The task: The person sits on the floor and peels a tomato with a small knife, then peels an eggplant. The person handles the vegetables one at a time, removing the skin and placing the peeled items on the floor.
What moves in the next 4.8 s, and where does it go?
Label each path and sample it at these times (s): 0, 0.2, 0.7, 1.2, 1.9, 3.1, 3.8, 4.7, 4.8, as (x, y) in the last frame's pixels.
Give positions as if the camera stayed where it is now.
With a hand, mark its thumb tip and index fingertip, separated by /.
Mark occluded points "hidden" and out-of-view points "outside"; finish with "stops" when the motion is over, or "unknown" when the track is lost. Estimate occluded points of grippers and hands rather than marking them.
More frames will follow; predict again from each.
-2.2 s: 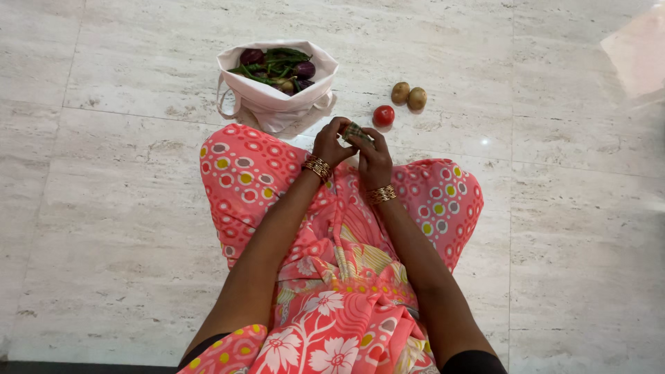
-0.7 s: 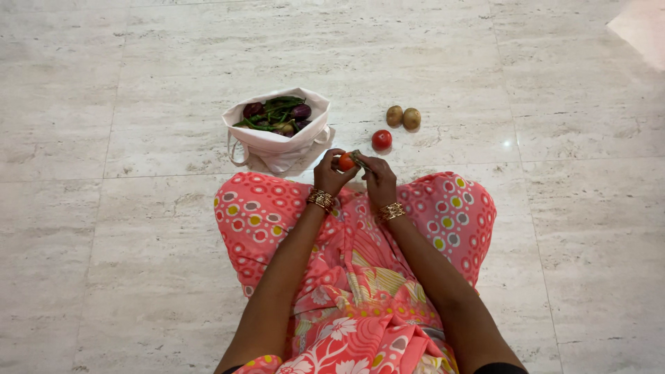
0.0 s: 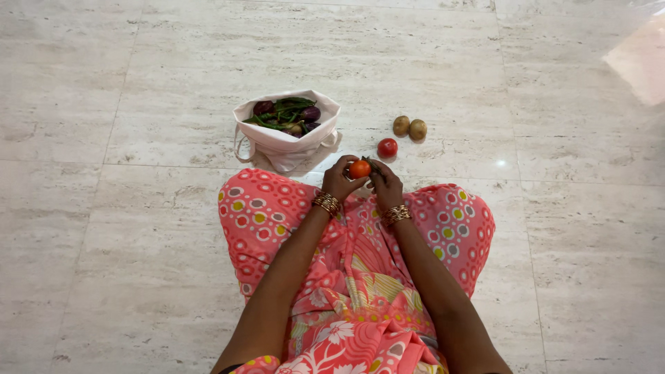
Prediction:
small green patterned cloth: (371, 167) (353, 165) (369, 168) (356, 163) (355, 168) (368, 164) (371, 178) (370, 167) (363, 160)
right hand: (372, 173)/(370, 159) (367, 180)/(359, 164) (373, 175)/(371, 162) (368, 178)/(362, 162) (362, 183)/(352, 169) (372, 173)/(370, 159) (377, 171)/(368, 169) (374, 167)/(370, 161) (367, 171)/(368, 159)

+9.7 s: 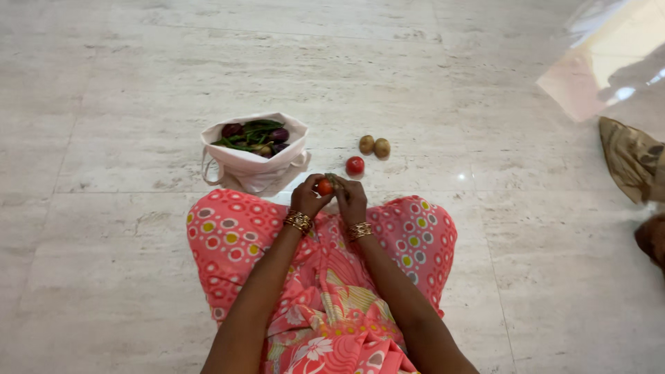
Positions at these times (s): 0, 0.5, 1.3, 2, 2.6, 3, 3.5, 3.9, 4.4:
orange-red tomato: (324, 186) (327, 187) (331, 189) (334, 188) (331, 180) (348, 177) (353, 166) (332, 169) (342, 182)
small green patterned cloth: (334, 181) (327, 184) (340, 184) (344, 185) (341, 181) (351, 167) (356, 153) (338, 165) (350, 176)
left hand: (333, 195)/(323, 178) (331, 188)/(325, 178) (339, 197)/(328, 180) (339, 196)/(332, 179) (333, 176)/(327, 174) (336, 167)/(351, 171) (342, 158)/(354, 157) (323, 153)/(337, 164) (346, 193)/(340, 175)
right hand: (337, 187)/(338, 177) (331, 197)/(329, 184) (344, 187)/(341, 182) (347, 188)/(344, 182) (343, 190)/(343, 177) (360, 173)/(355, 162) (367, 162)/(362, 149) (344, 175)/(344, 163) (352, 181)/(347, 171)

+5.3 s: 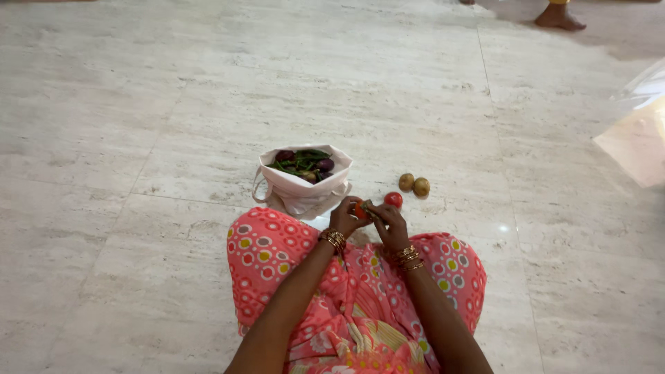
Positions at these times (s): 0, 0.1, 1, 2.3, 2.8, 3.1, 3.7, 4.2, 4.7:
orange-red tomato: (359, 210) (359, 204) (370, 208) (363, 206) (374, 211) (367, 209) (367, 212) (376, 217) (370, 212)
small green patterned cloth: (368, 208) (368, 204) (381, 205) (370, 205) (385, 214) (367, 211) (377, 213) (385, 213) (370, 214)
left hand: (371, 220)/(360, 202) (370, 215)/(359, 198) (376, 220)/(366, 199) (373, 216)/(360, 198) (381, 224)/(369, 201) (373, 218)/(362, 202) (376, 222)/(366, 203) (383, 229)/(376, 207) (375, 222)/(365, 203)
right hand: (376, 218)/(371, 205) (376, 217)/(371, 204) (382, 210)/(380, 198) (373, 220)/(371, 206) (387, 209)/(383, 208) (371, 223)/(368, 210) (380, 220)/(381, 209) (388, 215)/(385, 209) (374, 227)/(371, 216)

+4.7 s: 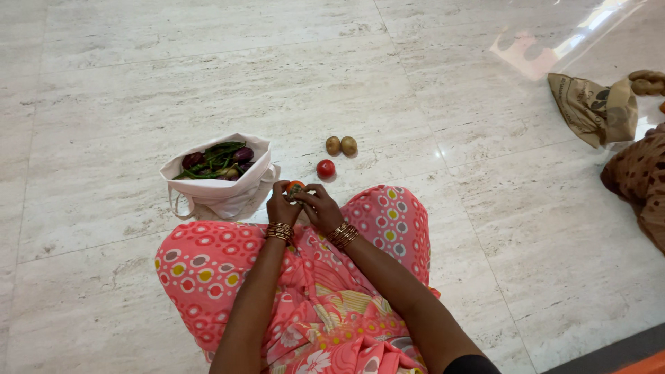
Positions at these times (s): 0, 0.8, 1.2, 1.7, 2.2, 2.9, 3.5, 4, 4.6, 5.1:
small green patterned cloth: (295, 193) (286, 194) (309, 182) (284, 191) (294, 183) (303, 181) (306, 180) (286, 191) (304, 181) (287, 187)
right hand: (303, 205)/(296, 195) (301, 200)/(290, 193) (311, 185)/(306, 177) (301, 196)/(288, 190) (305, 189)/(296, 181) (306, 184)/(299, 174) (309, 183)/(302, 174) (302, 198)/(286, 193) (308, 185)/(301, 175) (301, 196)/(287, 188)

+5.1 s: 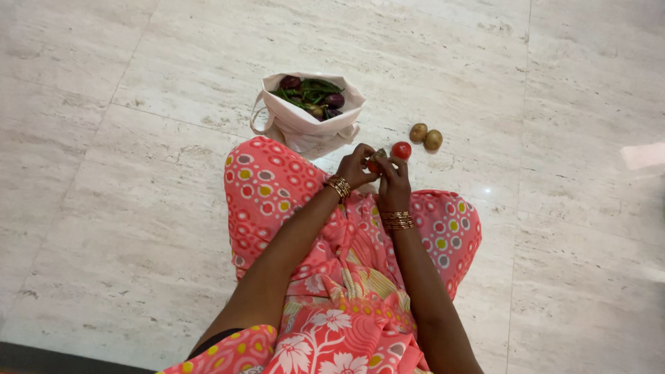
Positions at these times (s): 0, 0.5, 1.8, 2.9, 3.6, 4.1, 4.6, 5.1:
small green patterned cloth: (378, 157) (387, 163) (386, 163) (371, 162) (383, 165) (377, 156) (363, 156) (379, 163)
left hand: (379, 174)/(372, 153) (380, 172)/(376, 154) (379, 182)/(377, 161) (372, 174)/(368, 154) (375, 182)/(370, 159) (375, 174)/(366, 152) (372, 164)/(362, 151) (373, 168)/(358, 150)
right hand: (385, 173)/(379, 158) (392, 173)/(389, 159) (392, 172)/(389, 160) (382, 175)/(377, 163) (387, 170)/(384, 159) (383, 171)/(379, 157) (371, 174)/(364, 161) (375, 167)/(375, 155)

